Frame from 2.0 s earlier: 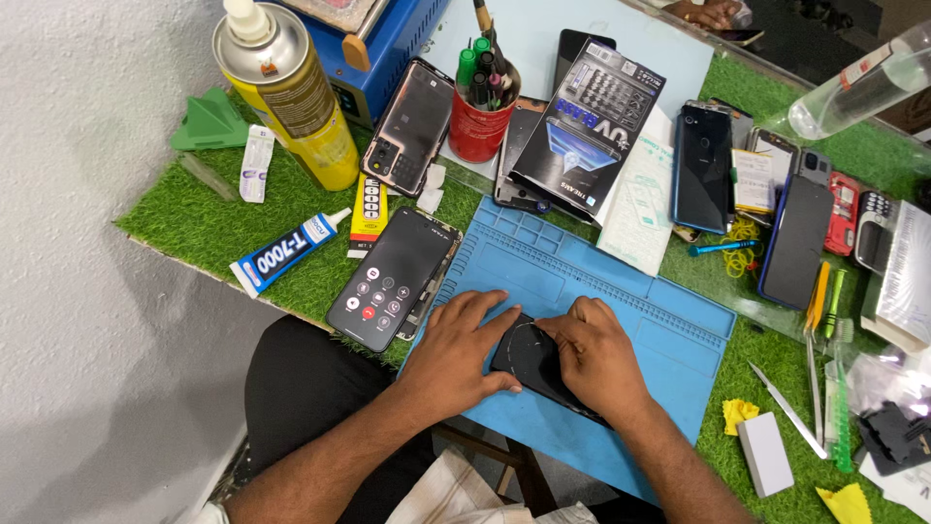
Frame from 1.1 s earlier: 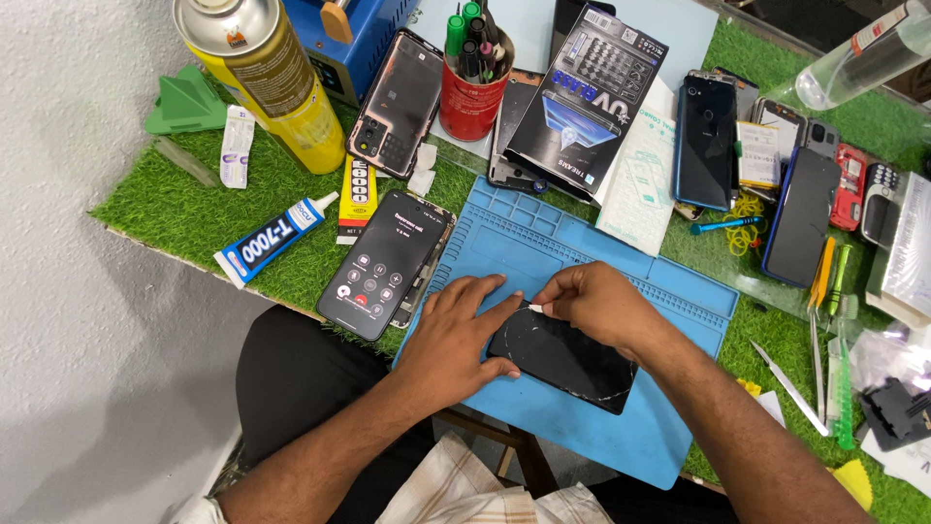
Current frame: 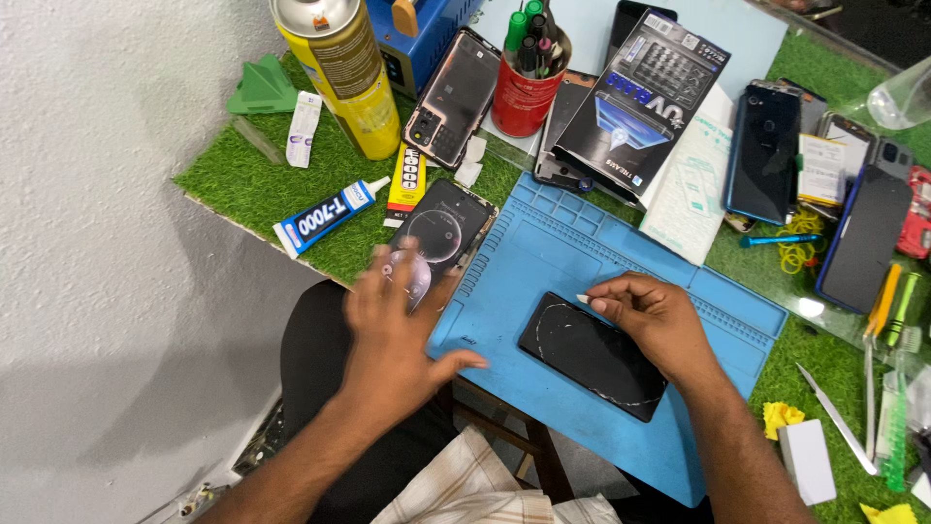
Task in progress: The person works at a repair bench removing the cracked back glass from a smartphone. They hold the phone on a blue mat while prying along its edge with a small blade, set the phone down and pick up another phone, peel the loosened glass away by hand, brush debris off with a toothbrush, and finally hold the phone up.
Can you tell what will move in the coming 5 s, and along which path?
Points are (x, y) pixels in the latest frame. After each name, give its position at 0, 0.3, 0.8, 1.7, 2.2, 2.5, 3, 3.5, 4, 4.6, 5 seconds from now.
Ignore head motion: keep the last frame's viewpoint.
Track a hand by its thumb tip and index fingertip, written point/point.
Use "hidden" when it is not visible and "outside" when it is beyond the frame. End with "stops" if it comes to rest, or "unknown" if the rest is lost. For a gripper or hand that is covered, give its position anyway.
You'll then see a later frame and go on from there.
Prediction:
small metal blade: (583, 298) (584, 303) (569, 306) (566, 310) (583, 322) (585, 317) (582, 336) (568, 340) (589, 333) (572, 321) (570, 306)
left hand: (481, 367)/(456, 270) (574, 393)/(563, 274) (550, 387)/(551, 296) (550, 391)/(552, 297) (551, 391)/(555, 300) (546, 388)/(552, 297) (547, 388)/(552, 298) (564, 360)/(565, 334) (551, 338)/(556, 330) (540, 347)/(547, 301) (540, 394)/(539, 292)
right hand: (597, 306)/(590, 300) (594, 309)/(588, 300) (586, 313)/(579, 304) (572, 310)/(570, 308) (594, 330)/(597, 318) (598, 326)/(598, 318) (595, 350)/(593, 337) (582, 349)/(584, 339) (600, 344)/(605, 335) (585, 326)/(586, 317) (590, 309)/(574, 301)

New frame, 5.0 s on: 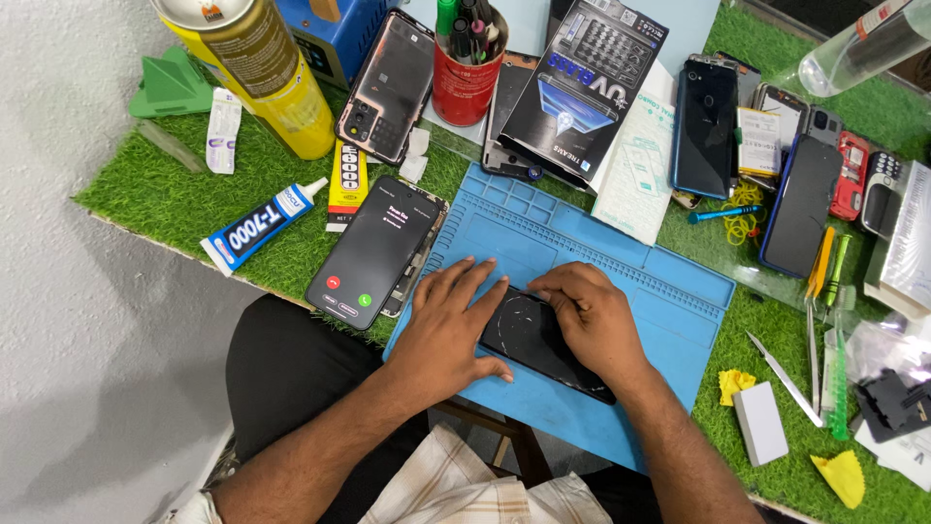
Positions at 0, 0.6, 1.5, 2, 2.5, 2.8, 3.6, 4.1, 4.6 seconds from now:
small metal blade: (532, 294) (526, 296) (571, 294) (564, 293) stops
left hand: (510, 385)/(501, 282) (512, 378)/(503, 283) (421, 372)/(388, 312) (405, 350)/(358, 260) (384, 367)/(351, 296) (377, 365)/(328, 283) stops
right hand: (552, 295)/(536, 288) (558, 303)/(533, 290) (587, 293)/(572, 290) (580, 295)/(566, 288) (578, 294)/(564, 287) (577, 293)/(564, 288) (574, 290)/(563, 277) stops

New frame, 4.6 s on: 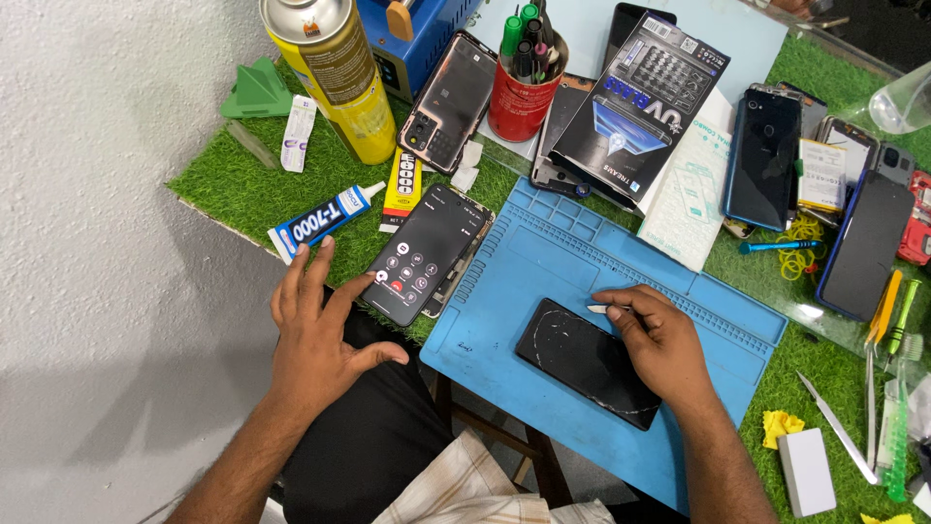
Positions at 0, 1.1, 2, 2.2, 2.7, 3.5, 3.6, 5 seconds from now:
small metal blade: (596, 309) (595, 308) (578, 314) (577, 313) (581, 307) (581, 307) (581, 307) (570, 316)
left hand: (407, 359)/(365, 279) (417, 367)/(385, 253) (553, 391)/(558, 309) (554, 389)/(559, 308) (557, 383)/(559, 302) (555, 384)/(559, 303) (555, 385)/(559, 304) (552, 391)/(549, 305)
right hand: (609, 312)/(596, 298) (607, 310)/(594, 299) (589, 318)/(583, 308) (591, 318)/(582, 308) (591, 313)/(586, 301) (591, 309)/(585, 303) (591, 309)/(585, 304) (590, 320)/(576, 312)

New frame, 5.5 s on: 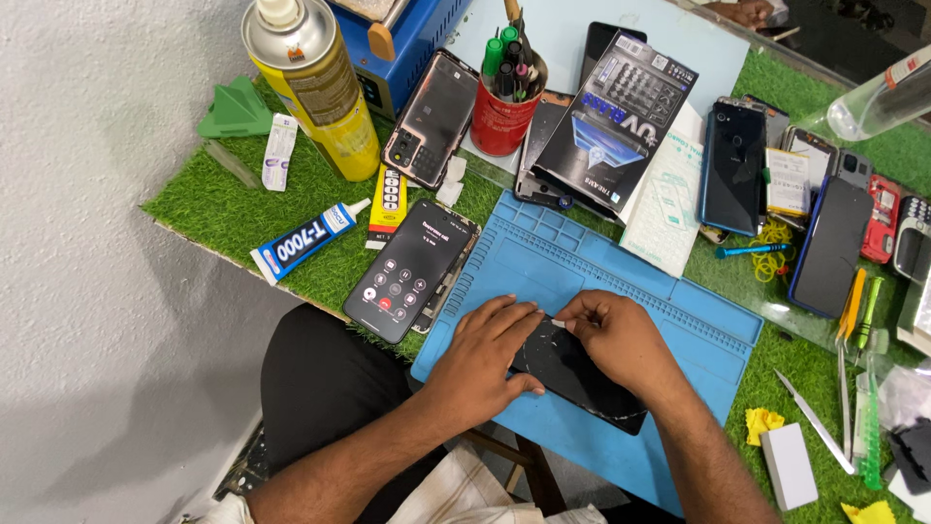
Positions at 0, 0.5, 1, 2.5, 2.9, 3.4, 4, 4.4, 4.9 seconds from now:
small metal blade: (559, 322) (567, 328) (563, 329) (554, 320) (552, 318) (557, 324) (559, 350) (571, 351) (535, 313)
left hand: (543, 398)/(536, 314) (541, 398)/(537, 313) (544, 399)/(542, 307) (548, 398)/(542, 301) (546, 397)/(541, 300) (540, 397)/(536, 308) (545, 375)/(544, 336) (548, 365)/(540, 353) (538, 400)/(521, 313)
right hand: (569, 325)/(565, 323) (579, 334)/(573, 325) (577, 334)/(571, 329) (560, 319)/(555, 314) (561, 317)/(556, 313) (569, 333)/(569, 320) (571, 368)/(569, 350) (593, 360)/(588, 349) (562, 324)/(544, 313)

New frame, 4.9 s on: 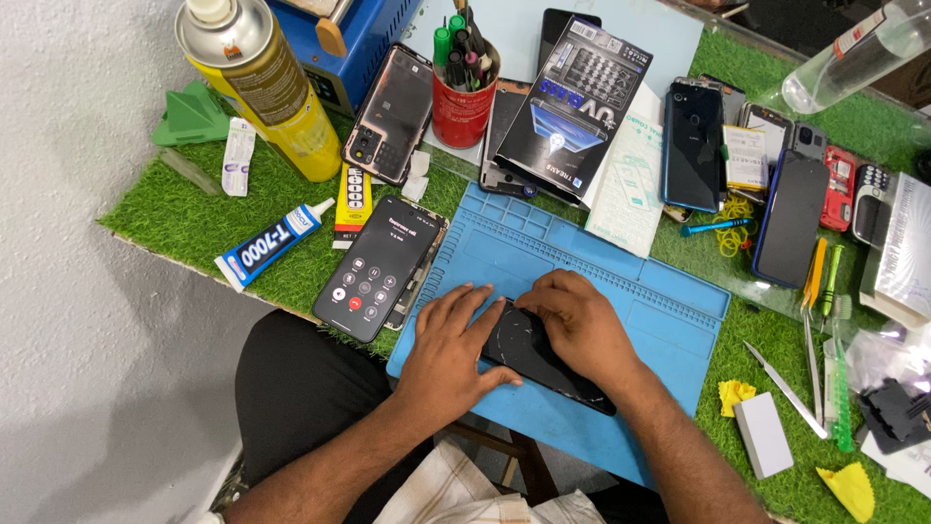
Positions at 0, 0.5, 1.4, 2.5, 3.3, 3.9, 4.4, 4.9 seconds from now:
small metal blade: (514, 303) (511, 311) (524, 307) (587, 326) (521, 305) (508, 306) stops
right hand: (541, 312)/(521, 302) (526, 301)/(516, 303) (543, 310)/(527, 305) (598, 332)/(598, 323) (542, 311)/(526, 298) (536, 309)/(513, 302) (546, 309)/(521, 301) (547, 323)/(519, 306)

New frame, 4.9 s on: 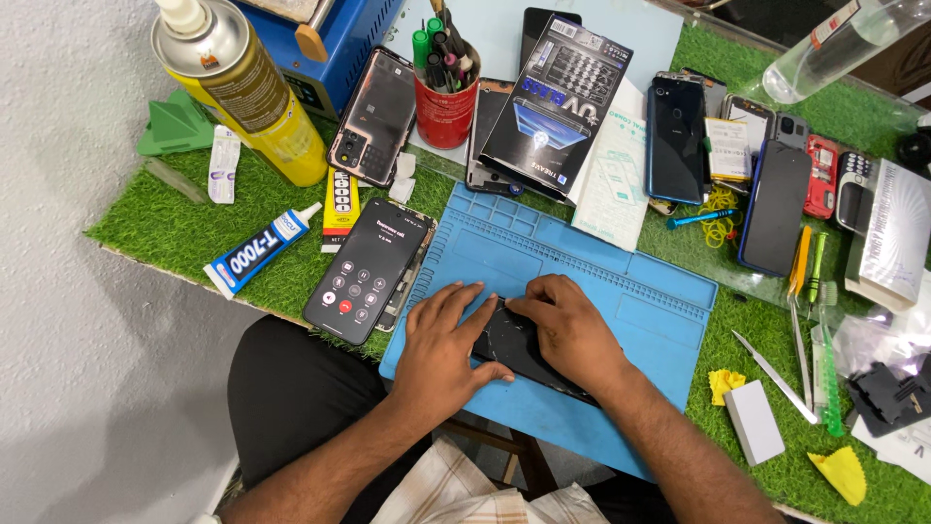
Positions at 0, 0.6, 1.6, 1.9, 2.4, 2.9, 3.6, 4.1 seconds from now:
small metal blade: (505, 300) (512, 303) (521, 305) (523, 321) (530, 322) (526, 326) (523, 299) (528, 298)
left hand: (513, 383)/(490, 301) (515, 384)/(490, 302) (513, 384)/(490, 301) (514, 382)/(491, 300) (514, 382)/(491, 300) (513, 381)/(491, 299) (512, 385)/(493, 301) (375, 380)/(327, 328)
right hand: (540, 320)/(512, 304) (526, 302)/(515, 301) (540, 315)/(526, 300) (551, 339)/(530, 319) (556, 339)/(541, 319) (553, 345)/(538, 323) (546, 307)/(534, 292) (542, 306)/(535, 296)

